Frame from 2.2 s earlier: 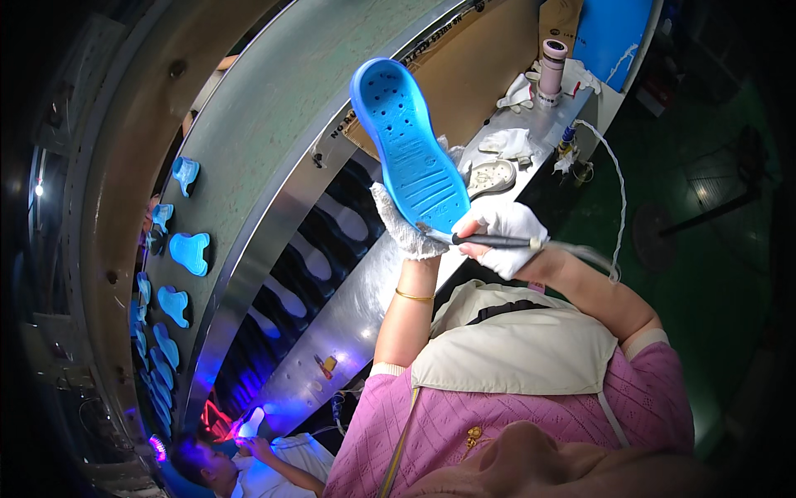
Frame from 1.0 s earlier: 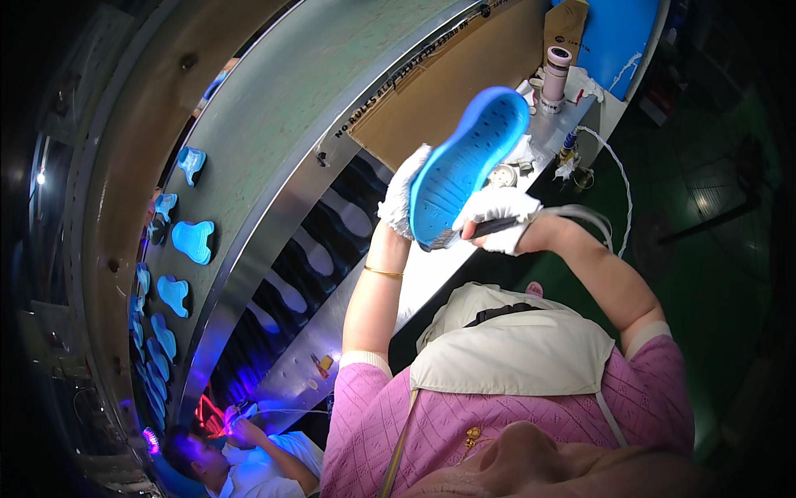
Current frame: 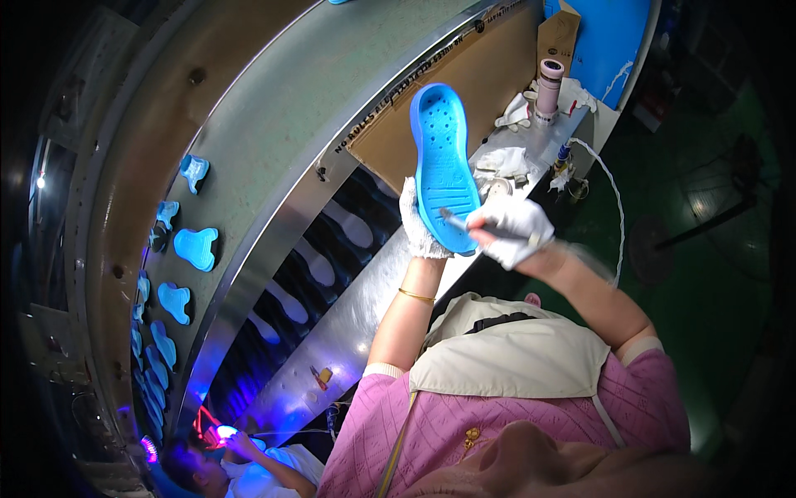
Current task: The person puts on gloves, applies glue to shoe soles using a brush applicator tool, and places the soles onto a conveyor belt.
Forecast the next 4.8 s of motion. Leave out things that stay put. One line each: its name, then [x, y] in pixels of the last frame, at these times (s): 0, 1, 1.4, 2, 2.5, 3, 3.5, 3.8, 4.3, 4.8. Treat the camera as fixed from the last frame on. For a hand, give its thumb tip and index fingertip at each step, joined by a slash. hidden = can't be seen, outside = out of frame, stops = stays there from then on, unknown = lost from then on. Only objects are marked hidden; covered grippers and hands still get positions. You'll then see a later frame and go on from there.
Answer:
blue shoe sole: [444, 171] [454, 191] [445, 181] [469, 187] [448, 102] [396, 9] stops
blue shoe sole: [195, 248] [195, 248] [195, 248] [195, 248] [195, 248] [195, 248] [203, 224] [305, 260] [423, 259] [449, 242]
glue brush applicator with hose: [488, 229] [487, 164] [487, 156] [473, 124] [565, 108] [545, 157] [497, 178] [504, 170] [476, 192] [479, 196]
left hand: [407, 180]/[445, 165] [415, 192]/[458, 184] [412, 191]/[448, 181] [433, 192]/[479, 187] [417, 99]/[453, 89] [344, 126]/[323, 96] [218, 235]/[210, 239] [195, 233]/[236, 257] [357, 219]/[426, 190] [385, 218]/[432, 188]
right hand: [477, 234]/[477, 228] [479, 172]/[480, 164] [489, 173]/[480, 165] [497, 127]/[482, 109] [593, 121]/[579, 106] [552, 160]/[550, 147] [494, 190]/[492, 169] [500, 180]/[499, 161] [464, 195]/[470, 185] [453, 202]/[461, 191]

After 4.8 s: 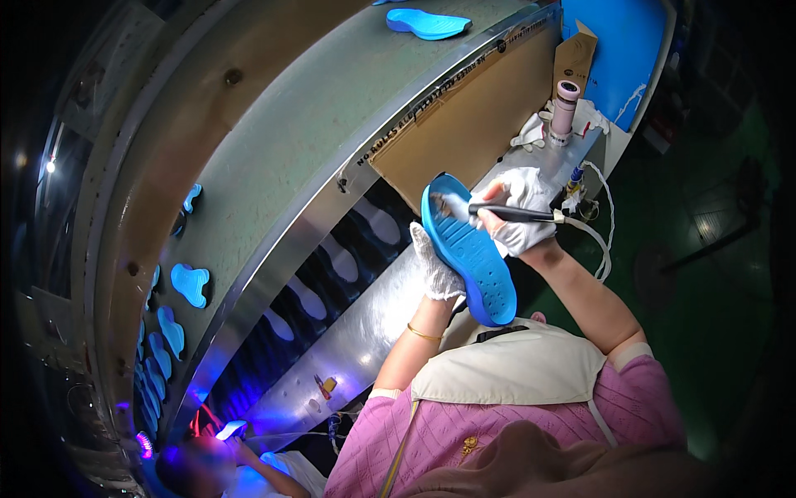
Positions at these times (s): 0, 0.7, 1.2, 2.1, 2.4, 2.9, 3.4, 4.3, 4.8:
blue shoe sole: [468, 251] [461, 261] [416, 227] [441, 195] [459, 201] [454, 214] [408, 230] [458, 239] [440, 230]
glue brush applicator with hose: [498, 210] [507, 269] [495, 274] [497, 264] [494, 253] [504, 232] [519, 223] [500, 262] [493, 281]
left hand: [409, 226]/[453, 201] [419, 249]/[462, 241] [367, 240]/[431, 196] [402, 199]/[454, 183] [447, 167]/[468, 184] [451, 182]/[459, 194] [370, 199]/[418, 192] [407, 225]/[446, 205] [386, 217]/[435, 195]
right hand: [474, 214]/[481, 205] [493, 278]/[495, 267] [480, 285]/[480, 276] [488, 280]/[485, 272] [484, 270]/[482, 264] [494, 251]/[491, 247] [505, 233]/[511, 225] [487, 267]/[486, 250] [483, 284]/[481, 275]

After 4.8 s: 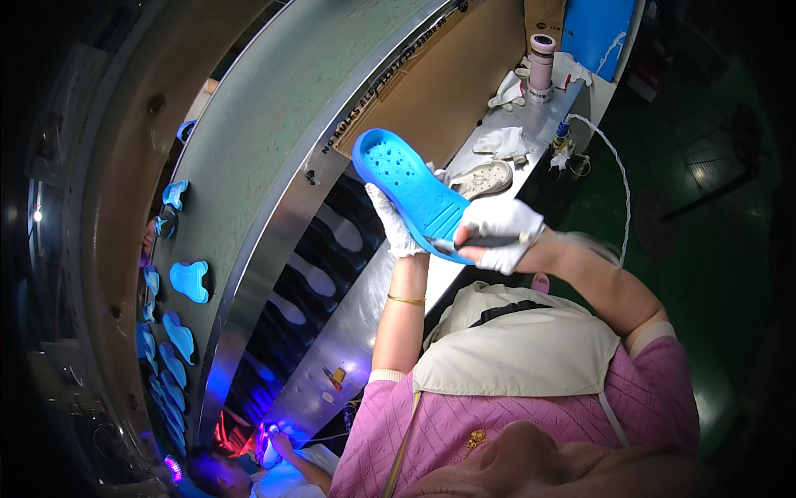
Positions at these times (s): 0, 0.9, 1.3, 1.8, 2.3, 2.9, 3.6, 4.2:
blue shoe sole: [417, 195] [401, 156] [399, 150] [430, 149] [473, 181] [477, 194] [438, 171] [443, 188]
glue brush applicator with hose: [479, 242] [491, 221] [486, 225] [480, 230] [490, 215] [523, 206] [475, 236] [493, 194]
left hand: [364, 190]/[412, 162] [366, 195]/[408, 147] [356, 184]/[406, 144] [376, 159]/[432, 144] [438, 160]/[460, 170] [441, 163]/[467, 180] [399, 186]/[439, 168] [400, 193]/[451, 179]
right hand: [469, 246]/[465, 237] [473, 239]/[472, 226] [478, 239]/[475, 232] [471, 241]/[473, 230] [482, 239]/[473, 228] [523, 224]/[520, 216] [461, 247]/[461, 237] [479, 207]/[478, 193]

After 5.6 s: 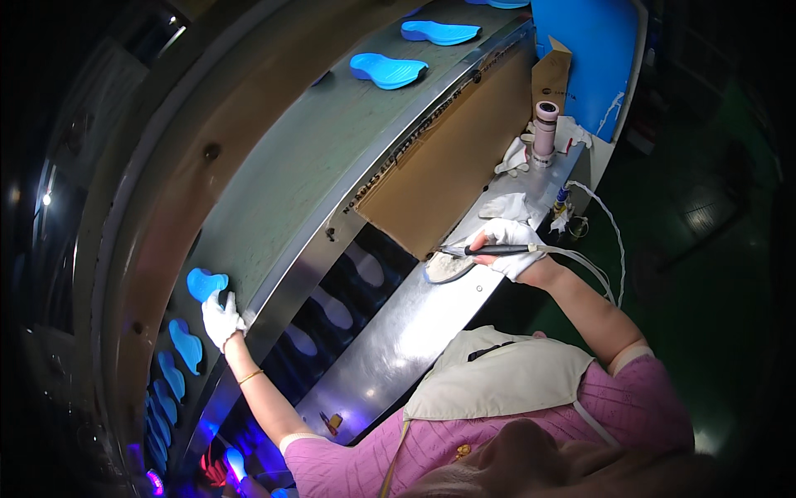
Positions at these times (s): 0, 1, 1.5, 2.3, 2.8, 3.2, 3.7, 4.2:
blue shoe sole: [206, 285] [429, 303] [451, 294] [443, 299] [412, 270] [392, 264] [419, 247] [434, 258]
glue brush applicator with hose: [488, 250] [485, 252] [471, 252] [487, 316] [488, 294] [494, 289] [487, 298] [485, 289]
left hand: [232, 293]/[216, 289] [375, 271]/[430, 246] [396, 272]/[435, 244] [403, 299]/[439, 285] [357, 291]/[411, 233] [351, 294]/[399, 221] [384, 258]/[442, 225] [431, 222]/[443, 230]
right hand: [480, 260]/[478, 250] [467, 254]/[473, 245] [450, 261]/[453, 249] [470, 321]/[470, 315] [470, 308]/[469, 299] [482, 298]/[480, 295] [479, 312]/[476, 305] [475, 308]/[472, 305]

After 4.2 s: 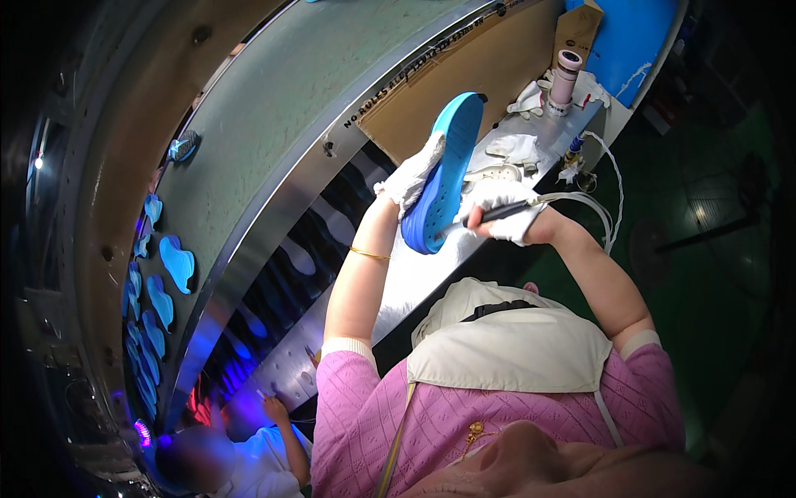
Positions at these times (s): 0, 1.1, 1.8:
blue shoe sole: [444, 172] [461, 206] [459, 198]
glue brush applicator with hose: [493, 214] [525, 166] [502, 217]
left hand: [443, 137]/[454, 151] [430, 196]/[460, 184] [412, 176]/[455, 162]
right hand: [480, 233]/[478, 229] [505, 166]/[512, 160] [487, 224]/[484, 208]

